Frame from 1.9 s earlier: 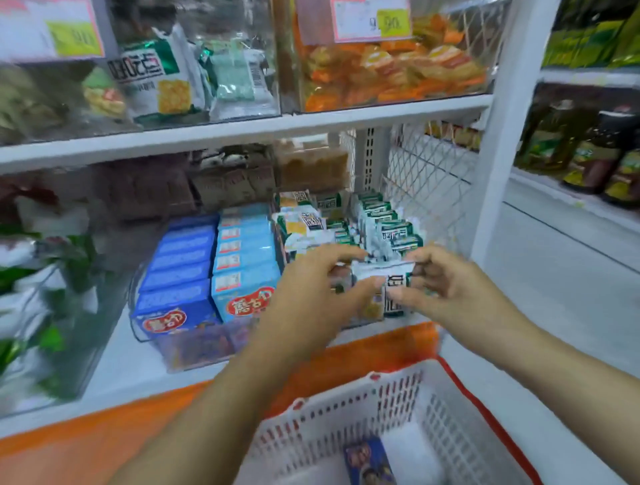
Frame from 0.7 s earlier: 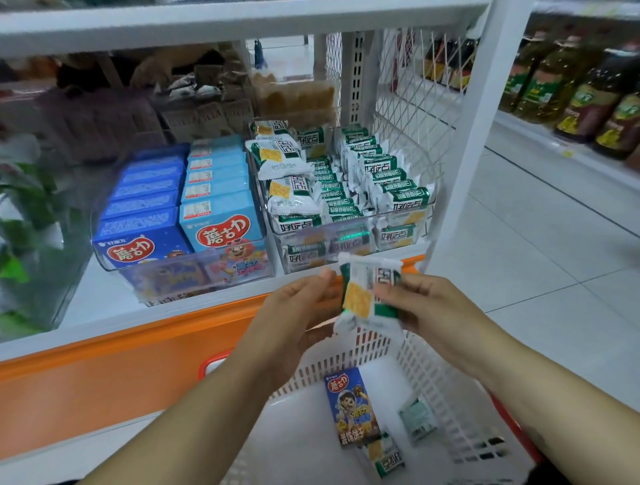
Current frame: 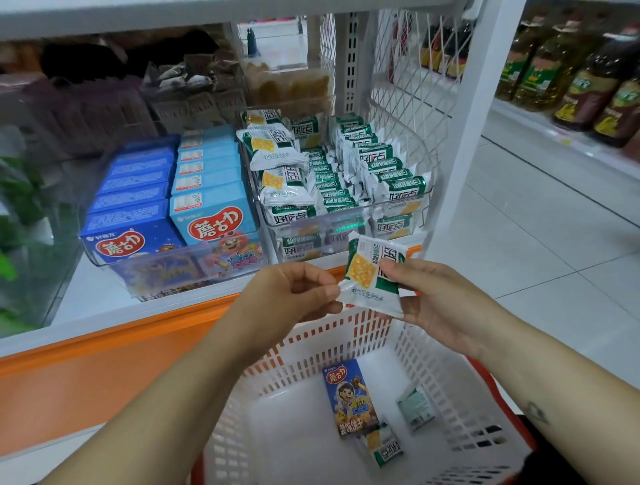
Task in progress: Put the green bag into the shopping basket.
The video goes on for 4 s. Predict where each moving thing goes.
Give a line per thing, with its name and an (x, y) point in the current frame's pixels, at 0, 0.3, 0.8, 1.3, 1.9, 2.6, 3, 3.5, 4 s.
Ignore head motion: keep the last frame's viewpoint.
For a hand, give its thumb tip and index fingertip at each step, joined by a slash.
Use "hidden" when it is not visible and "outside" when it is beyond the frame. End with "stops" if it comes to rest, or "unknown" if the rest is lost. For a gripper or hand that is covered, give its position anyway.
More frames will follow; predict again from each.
green and white cracker packet: (374, 274) (349, 279) (359, 301) (367, 285) (366, 277) (395, 169) (398, 164) stops
left hand: (334, 287)/(338, 291) (328, 259)/(355, 269) (350, 301)/(358, 263) (343, 280)/(340, 274) (328, 273)/(344, 257) (269, 153)/(282, 146) (261, 115)/(269, 107) (274, 125)/(277, 114) (300, 128)/(296, 95)
right hand: (380, 266)/(360, 268) (359, 297)/(340, 261) (380, 264)/(369, 273) (380, 275)/(364, 259) (381, 268)/(361, 257) (395, 183)/(387, 160) (330, 128)/(330, 110) (314, 129)/(302, 111) (319, 141)/(325, 121)

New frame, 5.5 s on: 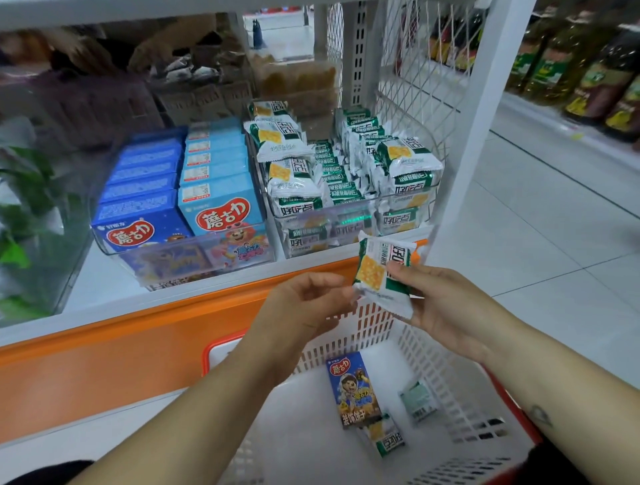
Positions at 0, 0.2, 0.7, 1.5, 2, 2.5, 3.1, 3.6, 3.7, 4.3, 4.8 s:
green and white cracker packet: (385, 274) (384, 274) (387, 258) (361, 278) (360, 277) (354, 285) (354, 282) (363, 183) (378, 145) (376, 128) (383, 124)
left hand: (355, 292)/(347, 291) (357, 293)/(351, 288) (332, 281)/(350, 279) (351, 292)/(347, 266) (332, 269)/(336, 266) (333, 261)/(355, 280) (347, 299)/(354, 263) (358, 183)/(350, 165) (354, 150)/(336, 118) (306, 166)/(304, 138) (297, 200)/(298, 171)
right hand: (388, 268)/(367, 274) (388, 267)/(367, 274) (386, 257)/(374, 252) (389, 253)/(377, 264) (376, 277)/(364, 256) (351, 300)/(350, 279) (370, 285)/(358, 259) (352, 235)/(348, 174) (363, 183)/(366, 134) (361, 149)/(357, 120) (343, 250)/(346, 221)

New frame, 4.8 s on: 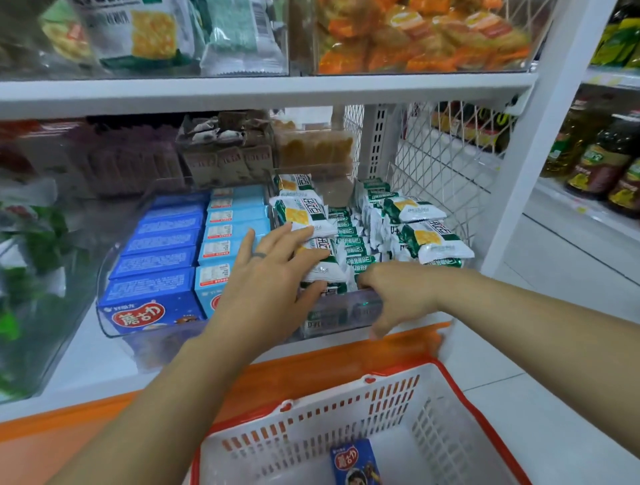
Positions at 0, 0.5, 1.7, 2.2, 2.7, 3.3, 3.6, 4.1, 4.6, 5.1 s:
green and white cracker packet: hidden hidden hidden hidden hidden hidden (369, 290) (377, 281) (427, 371) (416, 408)
left hand: (322, 284)/(323, 253) (319, 287)/(321, 251) (317, 287)/(330, 255) (317, 287)/(331, 256) (317, 288)/(329, 257) (317, 287)/(329, 257) (317, 288)/(329, 257) (317, 290)/(330, 258) (409, 347)/(418, 345) (393, 385)/(403, 394)
right hand: (366, 338)/(369, 303) (364, 335)/(376, 301) (349, 283)/(379, 290) (362, 285)/(373, 288) (376, 275)/(375, 288) (370, 323)/(370, 304) (372, 318)/(354, 285) (373, 289)/(353, 269) (432, 383)/(414, 333) (427, 377)/(419, 364)

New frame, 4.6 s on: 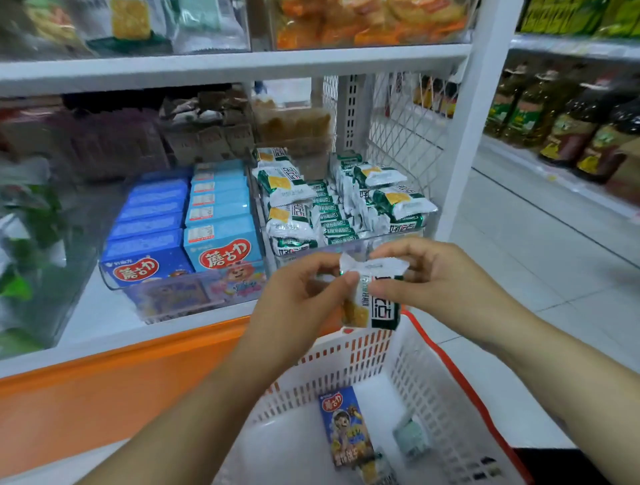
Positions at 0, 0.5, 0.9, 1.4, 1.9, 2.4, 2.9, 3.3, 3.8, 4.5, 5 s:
green and white cracker packet: (373, 292) (369, 327) (365, 317) (375, 309) (375, 300) (333, 322) (354, 319) (359, 309) (380, 257) (388, 193) (405, 185)
left hand: (357, 273)/(364, 271) (346, 305)/(354, 310) (335, 299)/(349, 301) (350, 330)/(346, 315) (337, 317)/(339, 298) (340, 318)/(346, 329) (346, 330)/(351, 323) (333, 312)/(332, 316) (324, 256)/(334, 248) (298, 212)/(295, 180) (296, 216)/(296, 188)
right hand: (367, 290)/(360, 261) (378, 303)/(371, 292) (373, 329)/(356, 321) (383, 315)/(367, 314) (386, 310)/(361, 303) (365, 330)/(342, 310) (387, 307)/(373, 313) (388, 300)/(381, 307) (385, 262)/(381, 244) (351, 208)/(343, 185) (329, 247)/(326, 239)

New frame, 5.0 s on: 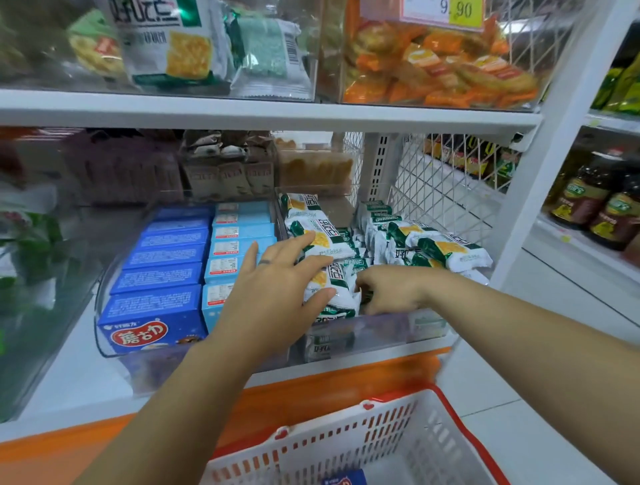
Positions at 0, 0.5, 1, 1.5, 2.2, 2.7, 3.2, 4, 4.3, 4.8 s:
green and white cracker packet: (365, 295) (374, 285) (431, 367) (422, 417) (438, 394) (380, 409) (409, 417) (412, 402) (396, 423) (425, 383)
left hand: (337, 281)/(335, 247) (337, 282)/(337, 248) (423, 367)/(421, 364) (400, 391)/(405, 380) (397, 429)/(408, 395) (393, 401)/(398, 402) (407, 431)/(414, 403) (366, 376)/(406, 408) (390, 407)/(390, 379) (397, 381)/(401, 345)
right hand: (363, 314)/(357, 301) (380, 268)/(381, 271) (452, 344)/(461, 343) (425, 423)/(413, 400) (445, 382)/(440, 385) (416, 429)/(393, 404) (448, 406)/(443, 403) (443, 392)/(448, 397) (440, 439)/(425, 436) (436, 382)/(418, 359)

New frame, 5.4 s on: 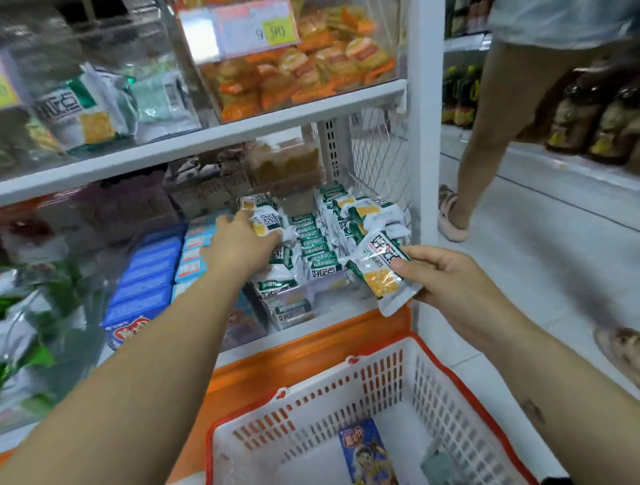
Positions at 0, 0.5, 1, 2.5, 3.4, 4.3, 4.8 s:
green and white cracker packet: (382, 272) (383, 272) (377, 266) (324, 257) (326, 281) stops
green and white cracker packet: (268, 224) (268, 220) (326, 259) hidden hidden hidden hidden
left hand: (281, 227)/(251, 211) (280, 233)/(263, 207) (332, 263)/(303, 227) (265, 289)/(270, 252) (264, 295)/(269, 260) stops
right hand: (386, 262)/(381, 252) (386, 261)/(387, 252) (390, 265)/(369, 251) (332, 257)/(305, 231) (313, 287)/(318, 271) (314, 258)/(315, 259) (324, 225)/(318, 230)

